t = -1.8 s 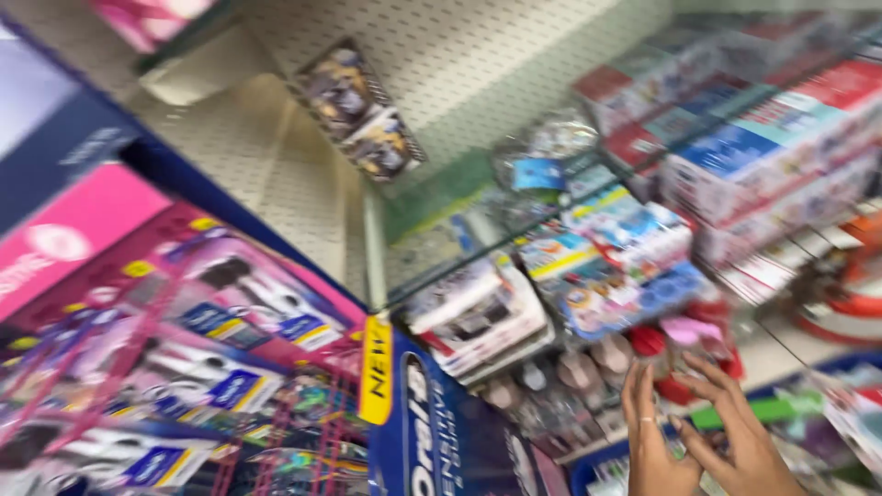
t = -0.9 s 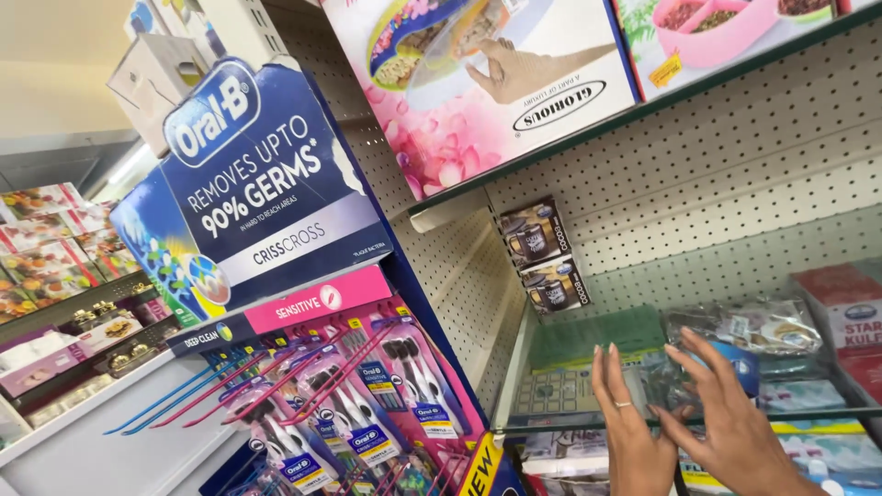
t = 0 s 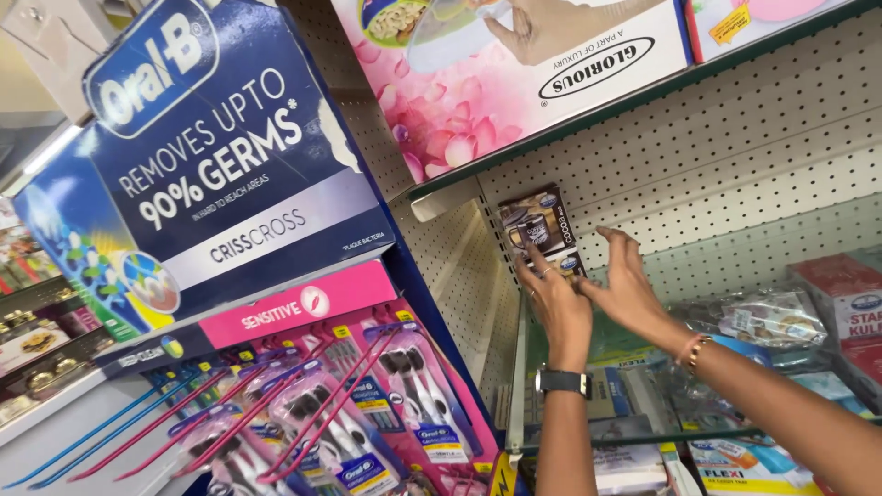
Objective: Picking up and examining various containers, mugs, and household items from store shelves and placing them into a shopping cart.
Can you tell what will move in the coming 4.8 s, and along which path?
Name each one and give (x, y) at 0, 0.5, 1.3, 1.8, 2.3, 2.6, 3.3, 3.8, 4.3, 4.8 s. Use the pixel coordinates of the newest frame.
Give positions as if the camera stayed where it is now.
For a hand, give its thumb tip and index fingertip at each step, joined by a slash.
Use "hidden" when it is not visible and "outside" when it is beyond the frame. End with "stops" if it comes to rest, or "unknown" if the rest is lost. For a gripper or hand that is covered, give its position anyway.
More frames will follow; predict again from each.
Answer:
brown cocoa mug box: (536, 223) (538, 223) (541, 226) (567, 237) (635, 317) (637, 315) (639, 312) (646, 314) (701, 328) (705, 340)
left hand: (578, 280)/(526, 244) (557, 269)/(512, 243) (555, 263)/(503, 237) (575, 278)/(522, 251) (652, 371)/(596, 333) (652, 378)/(597, 344) (661, 374)/(602, 345) (664, 380)/(602, 345) (718, 405)/(630, 344) (704, 410)/(629, 355)
right hand: (578, 282)/(604, 226) (557, 270)/(583, 215) (548, 266)/(577, 209) (575, 279)/(611, 220) (655, 353)/(692, 308) (658, 359)/(694, 309) (668, 357)/(702, 305) (673, 361)/(709, 307) (730, 373)/(776, 277) (720, 401)/(749, 294)

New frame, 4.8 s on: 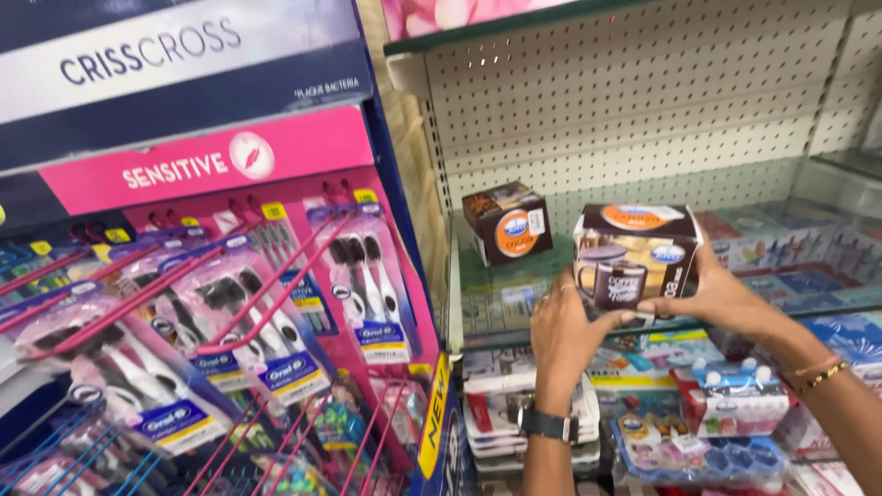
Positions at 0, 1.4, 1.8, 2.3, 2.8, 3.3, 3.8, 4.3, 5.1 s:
brown cocoa mug box: (635, 258) outside hidden hidden hidden hidden hidden hidden hidden
brown cocoa mug box: (507, 223) (507, 223) (507, 223) (507, 223) (507, 223) (507, 223) (507, 223) (480, 231) (488, 241)
left hand: (635, 315)/(571, 270) outside outside outside outside outside/(764, 477) (568, 325)/(506, 264) (515, 277)/(442, 234) (509, 289)/(444, 246)
right hand: (646, 308)/(678, 217) outside unknown

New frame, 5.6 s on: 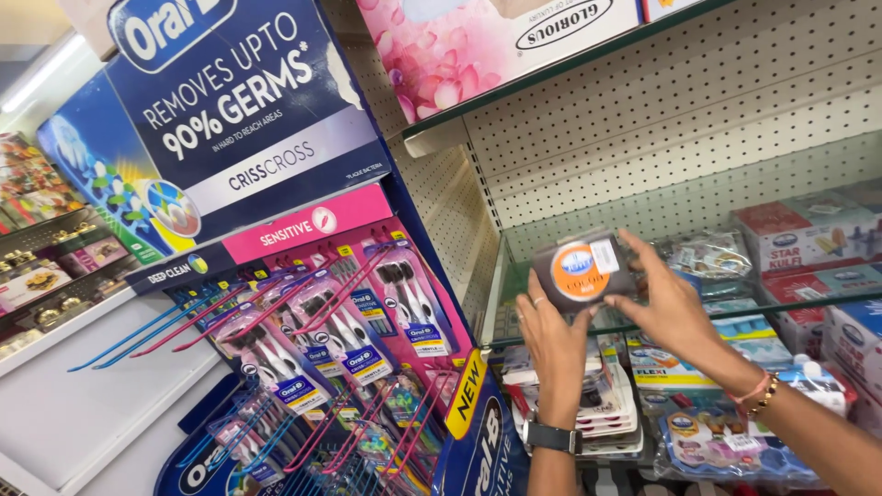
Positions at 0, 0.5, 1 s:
brown cocoa mug box: (584, 270) (598, 276) (610, 281)
left hand: (593, 311)/(528, 270) (599, 291)/(573, 256) (576, 265)/(560, 249)
right hand: (609, 304)/(625, 231) (614, 286)/(615, 242) (620, 251)/(617, 232)

